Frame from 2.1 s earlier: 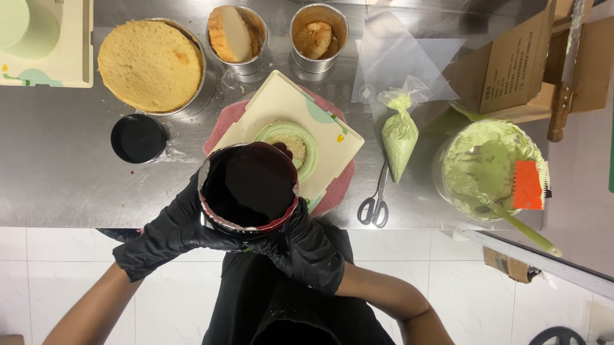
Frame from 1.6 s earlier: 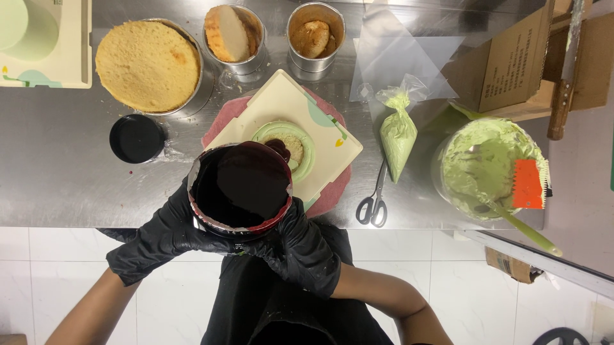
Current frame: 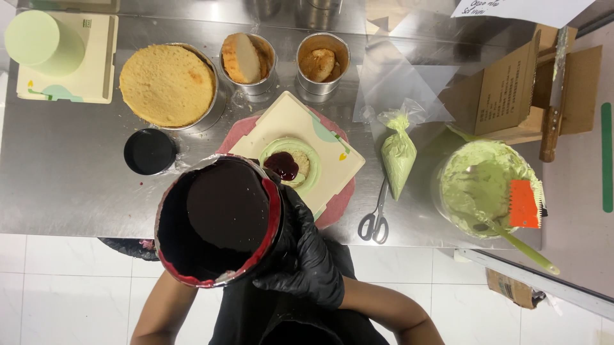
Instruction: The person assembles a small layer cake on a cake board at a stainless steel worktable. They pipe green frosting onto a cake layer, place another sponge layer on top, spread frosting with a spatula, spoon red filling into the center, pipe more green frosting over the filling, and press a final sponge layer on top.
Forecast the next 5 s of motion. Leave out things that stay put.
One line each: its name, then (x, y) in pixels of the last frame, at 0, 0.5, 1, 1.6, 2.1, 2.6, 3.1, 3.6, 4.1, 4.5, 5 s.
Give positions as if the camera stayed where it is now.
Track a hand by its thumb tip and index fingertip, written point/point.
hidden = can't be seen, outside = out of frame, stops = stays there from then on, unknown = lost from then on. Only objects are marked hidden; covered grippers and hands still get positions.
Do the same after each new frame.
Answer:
black tub of red filling: (223, 222) (230, 214) (155, 254) (162, 221) (145, 209) stops
square cake board with small cake: (290, 164) (290, 164) (290, 164) (290, 164) (290, 164) (295, 185) (298, 187) (287, 197) (276, 183) (277, 176) (278, 175)
turntable with pink mat: (288, 170) (288, 170) (288, 170) (288, 170) (288, 170) (290, 193) (292, 191) (281, 195) (279, 180) stops
metal icing spatula with wooden handle: (555, 94) (555, 94) (555, 94) (555, 94) (555, 94) (554, 114) (589, 117) (360, 221) (336, 208) (340, 199) (337, 199)
left hand: (210, 218)/(192, 174) (212, 220)/(177, 163) (180, 274)/(120, 227) (181, 247)/(158, 213) (201, 253)/(182, 244) (232, 238)/(244, 224) (276, 240)/(275, 230) (243, 237)/(251, 221) (247, 226)/(262, 210) (221, 223)/(250, 206) (219, 220)/(247, 206)
right hand: (257, 288)/(287, 189) (251, 282)/(293, 184) (210, 279)/(222, 201) (192, 237)/(198, 197) (233, 282)/(224, 260) (552, 131)/(558, 118) (568, 135)/(561, 137) (384, 233)/(373, 203) (361, 211)/(349, 190) (363, 200)/(351, 183) (357, 203)/(342, 186)

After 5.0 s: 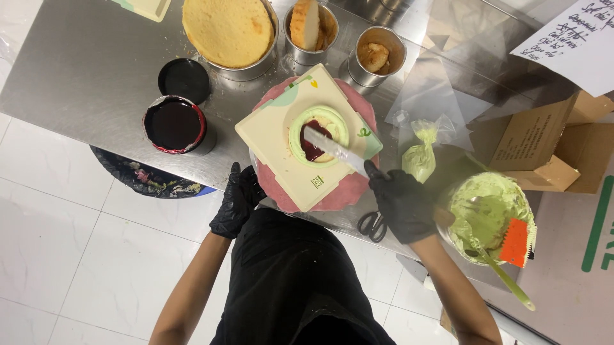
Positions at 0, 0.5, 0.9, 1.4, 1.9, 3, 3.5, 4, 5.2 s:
square cake board with small cake: (312, 137) (308, 140) (303, 140) (294, 142) (296, 136) (310, 139) (312, 140) (310, 141) (306, 142)
turntable with pink mat: (314, 145) (311, 145) (305, 142) (298, 141) (298, 141) (303, 143) stops
metal icing spatula with wooden handle: (368, 171) (365, 166) (360, 167) (352, 175) (355, 176) stops
left hand: (234, 166)/(261, 165) (239, 178)/(274, 181) (221, 172)/(257, 169) (231, 177)/(264, 182) (205, 162)/(242, 158) (217, 164)/(252, 165) (221, 165)/(258, 168) (229, 169)/(262, 172) (214, 162)/(251, 162)
right hand: (376, 189)/(369, 168) (372, 189)/(365, 165) (367, 189)/(360, 168) (360, 193)/(357, 172) (367, 197)/(363, 174) (372, 196)/(361, 170) (369, 197)/(361, 172) (366, 201)/(362, 180) (369, 203)/(364, 184)

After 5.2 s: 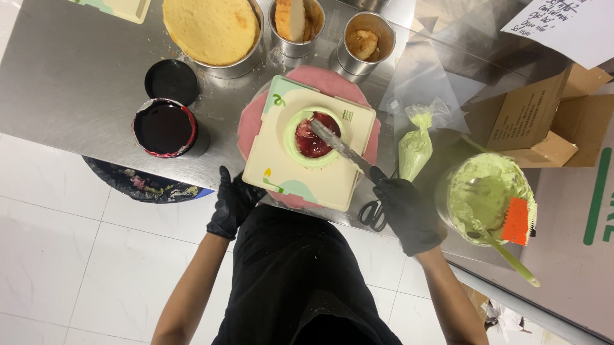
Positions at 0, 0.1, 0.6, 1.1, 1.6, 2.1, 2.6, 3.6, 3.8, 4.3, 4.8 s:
square cake board with small cake: (311, 140) (308, 140) (309, 146) (309, 150) (301, 150) (297, 146) (346, 146) stops
turntable with pink mat: (309, 137) (307, 137) (310, 146) (309, 149) (301, 148) (297, 142) (342, 141) stops
metal icing spatula with wooden handle: (370, 171) (368, 174) (364, 193) (364, 196) (350, 202) (353, 204) (479, 270) (523, 219) (527, 232) (497, 275) (480, 289)
plastic bag of olive-green sauce: (457, 151) (457, 151) (457, 151) (457, 151) (457, 151) (457, 151) (457, 151) (457, 151) (466, 143) (482, 145) (494, 143)
left hand: (221, 167)/(257, 164) (225, 170)/(260, 169) (220, 164)/(256, 166) (221, 164)/(255, 165) (228, 171)/(257, 173) (263, 196)/(265, 203) (338, 176)/(341, 179) (456, 145)/(465, 135) (458, 145)/(466, 137) (472, 143)/(477, 137) (477, 143)/(478, 138)
right hand: (383, 196)/(377, 179) (387, 201)/(381, 187) (377, 217)/(372, 199) (377, 218)/(370, 195) (366, 227)/(361, 221) (369, 246)/(365, 223) (480, 282)/(467, 269) (510, 230)/(529, 219) (518, 247)/(523, 231) (501, 288)/(493, 275) (478, 301)/(481, 294)

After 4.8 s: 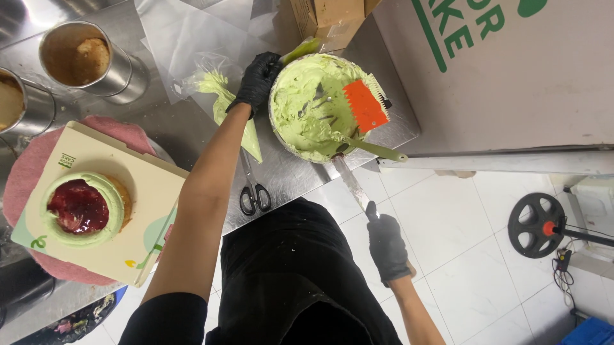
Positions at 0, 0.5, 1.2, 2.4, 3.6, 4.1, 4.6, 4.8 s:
metal icing spatula with wooden handle: (370, 211) (425, 180) (437, 135) (159, 218) (213, 208) (204, 211) (199, 215) (204, 206)
plastic bag of olive-green sauce: (299, 51) (293, 57) (253, 44) outside outside outside outside outside
left hand: (280, 65)/(278, 59) (271, 63)/(269, 56) (240, 83)/(228, 70) outside outside outside outside outside
right hand: (373, 225)/(374, 216) (434, 201)/(420, 173) (428, 141)/(426, 141) (202, 225)/(161, 216) (226, 218)/(233, 212) (225, 224)/(220, 208) (218, 227)/(214, 216) (223, 221)/(214, 210)

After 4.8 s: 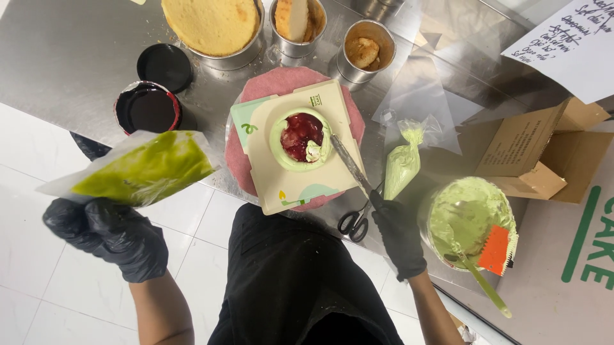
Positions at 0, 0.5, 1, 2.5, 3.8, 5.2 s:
metal icing spatula with wooden handle: (370, 194) (355, 202) (455, 241) (445, 230) stops
plastic bag of olive-green sauce: (139, 170) (174, 157) (283, 170) (269, 171) (265, 177) (260, 175)
left hand: (95, 205)/(84, 202) (128, 187)/(118, 180) (230, 183)/(217, 163) (244, 208)/(251, 203) (281, 161)/(283, 178) (260, 157)/(258, 170)
right hand: (375, 214)/(375, 202) (364, 226)/(358, 207) (452, 248)/(458, 242) (256, 196)/(260, 181) (263, 183)/(261, 178) (265, 184)/(266, 174)

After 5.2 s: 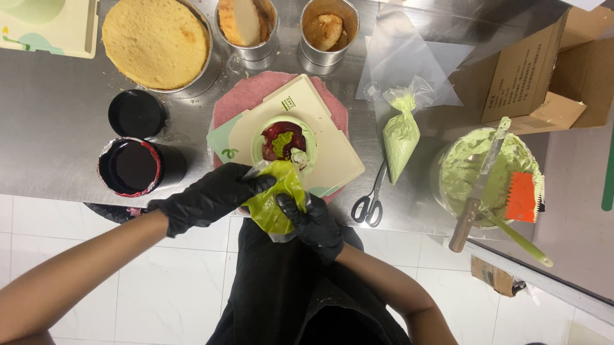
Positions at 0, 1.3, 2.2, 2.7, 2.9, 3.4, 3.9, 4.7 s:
turntable with pink mat: (279, 141) (279, 141) (279, 141) (288, 153) (294, 148) (288, 153) stops
metal icing spatula with wooden handle: (480, 185) (478, 172) (368, 176) (368, 175) (360, 173) (369, 163) (368, 172) (380, 165)
plastic bag of olive-green sauce: (275, 196) (307, 17) (324, 16) stops
left hand: (269, 180)/(271, 190) (298, 18)/(294, 22) (227, 211)/(226, 198) (204, 219)/(235, 195) (232, 213)/(264, 197) (228, 217)/(260, 198) (216, 213)/(252, 194) (205, 208)/(239, 189)
right hand: (283, 203)/(280, 191) (466, 206)/(478, 193) (390, 203)/(383, 176) (391, 200)/(375, 174) (387, 192)/(370, 168) (389, 186)/(371, 162) (390, 193)/(374, 171) (398, 186)/(385, 170)

